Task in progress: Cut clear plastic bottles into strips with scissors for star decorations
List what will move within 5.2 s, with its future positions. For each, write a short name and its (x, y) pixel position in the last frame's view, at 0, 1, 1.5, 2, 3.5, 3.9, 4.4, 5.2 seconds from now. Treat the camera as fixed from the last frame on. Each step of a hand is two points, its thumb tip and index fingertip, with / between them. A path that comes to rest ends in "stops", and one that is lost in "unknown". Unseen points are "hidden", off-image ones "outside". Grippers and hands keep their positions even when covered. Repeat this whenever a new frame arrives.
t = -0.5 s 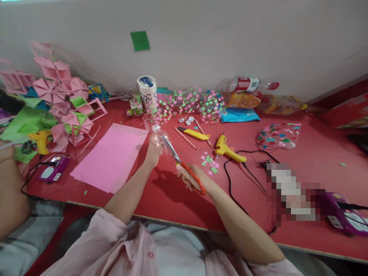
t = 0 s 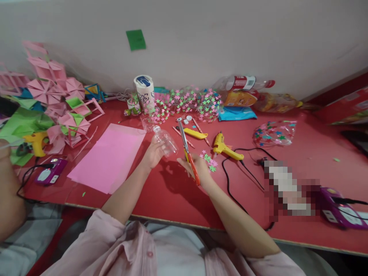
clear plastic bottle top: (164, 141) (173, 150) (150, 136) (150, 136) (150, 136) (151, 136) (154, 138) (156, 140)
scissors with red and yellow handles: (187, 153) (183, 156) (181, 164) (176, 165) stops
left hand: (165, 142)/(163, 133) (174, 152)/(173, 142) (152, 132)/(148, 132) (153, 133)/(147, 129) (153, 135)/(147, 129) (155, 137)/(148, 130) (157, 139)/(152, 130) (162, 138)/(156, 131)
right hand: (177, 157)/(188, 164) (179, 159)/(186, 163) (174, 175)/(188, 176) (170, 173)/(181, 179) (167, 172)/(180, 176) (168, 168)/(180, 177) (169, 166)/(178, 176) (170, 165)/(178, 175)

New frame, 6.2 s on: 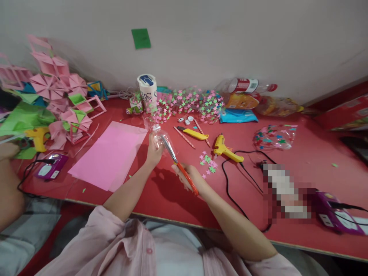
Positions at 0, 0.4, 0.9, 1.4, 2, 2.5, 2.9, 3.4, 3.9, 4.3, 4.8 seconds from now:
clear plastic bottle top: (159, 140) (162, 140) (160, 139) (159, 138) (165, 143) (170, 147) (171, 148) (171, 149) (160, 139) (148, 135) (152, 136)
scissors with red and yellow handles: (177, 163) (179, 162) (180, 162) (179, 162) (188, 154) (181, 157) (181, 156) (179, 156) (184, 159) (180, 163) (177, 165)
left hand: (164, 141)/(158, 131) (165, 143)/(160, 134) (167, 142)/(159, 131) (165, 144)/(156, 131) (164, 142)/(164, 134) (169, 144)/(170, 138) (173, 146)/(171, 140) (176, 149)/(173, 143) (164, 137)/(160, 135) (153, 131)/(148, 131) (158, 134)/(152, 134)
right hand: (170, 165)/(179, 175) (171, 163)/(179, 173) (171, 162)/(180, 174) (171, 162)/(181, 173) (178, 157)/(188, 164) (176, 162)/(187, 165) (181, 161)/(189, 162) (180, 164)/(183, 163) (173, 165)/(184, 167) (175, 172)/(185, 178) (170, 169)/(180, 177)

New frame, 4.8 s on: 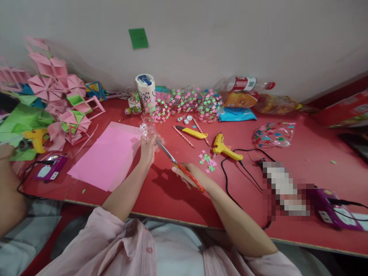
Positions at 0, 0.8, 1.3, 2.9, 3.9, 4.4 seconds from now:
clear plastic bottle top: (151, 136) (151, 136) hidden (154, 137) (157, 138) (160, 139)

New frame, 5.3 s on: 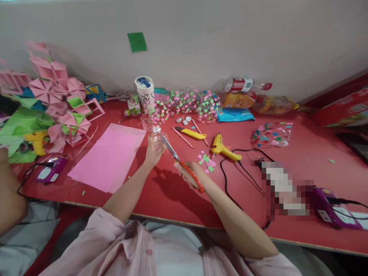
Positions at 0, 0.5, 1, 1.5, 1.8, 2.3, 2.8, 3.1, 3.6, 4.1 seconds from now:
clear plastic bottle top: (159, 139) (158, 138) (159, 140) (146, 136) (158, 138) (145, 135) (147, 135) (149, 136) stops
scissors with red and yellow handles: (179, 161) (179, 161) (178, 161) (174, 163) (185, 152) (169, 162) (167, 167) stops
smartphone: (283, 188) (283, 188) (283, 188) (283, 188) (283, 188) (283, 188) (283, 188) (281, 187) (282, 182) (237, 131)
left hand: (166, 143)/(158, 134) (165, 144)/(156, 133) (166, 144)/(156, 134) (152, 134)/(147, 132) (157, 138)/(157, 135) (144, 134)/(145, 133) (147, 135)/(148, 136) (149, 136)/(149, 135) (147, 135)/(148, 134) (149, 136)/(151, 135)
right hand: (170, 162)/(181, 173) (172, 161)/(180, 173) (170, 161)/(180, 173) (168, 166)/(177, 177) (175, 153)/(185, 162) (172, 170)/(175, 165) (175, 172)/(179, 168) (277, 189)/(304, 188) (283, 192)/(303, 187) (233, 138)/(251, 131)

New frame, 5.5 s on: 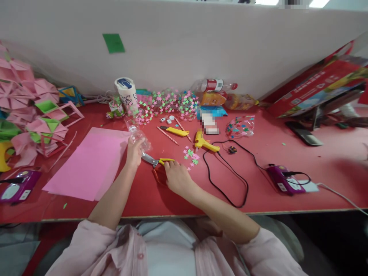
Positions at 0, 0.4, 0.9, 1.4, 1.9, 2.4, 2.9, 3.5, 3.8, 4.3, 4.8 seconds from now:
clear plastic bottle top: (140, 140) (121, 133) (138, 138) (133, 138) (133, 136) (135, 137) stops
scissors with red and yellow handles: (156, 163) (154, 162) (170, 147) (165, 164) (165, 167) (164, 165) stops
left hand: (145, 138)/(138, 135) (122, 131)/(121, 131) (142, 136)/(138, 135) (131, 135)/(133, 135) (133, 133)/(134, 134) (137, 133)/(136, 134) (139, 135)/(135, 134) (140, 135)/(133, 133) (139, 136)/(131, 132) (140, 136)/(132, 132) (139, 136)/(129, 132)
right hand: (169, 175)/(166, 167) (166, 172)/(164, 167) (164, 155)/(172, 158) (159, 172)/(170, 174) (157, 174)/(173, 178) (158, 171)/(168, 178) (158, 170)/(168, 177) stops

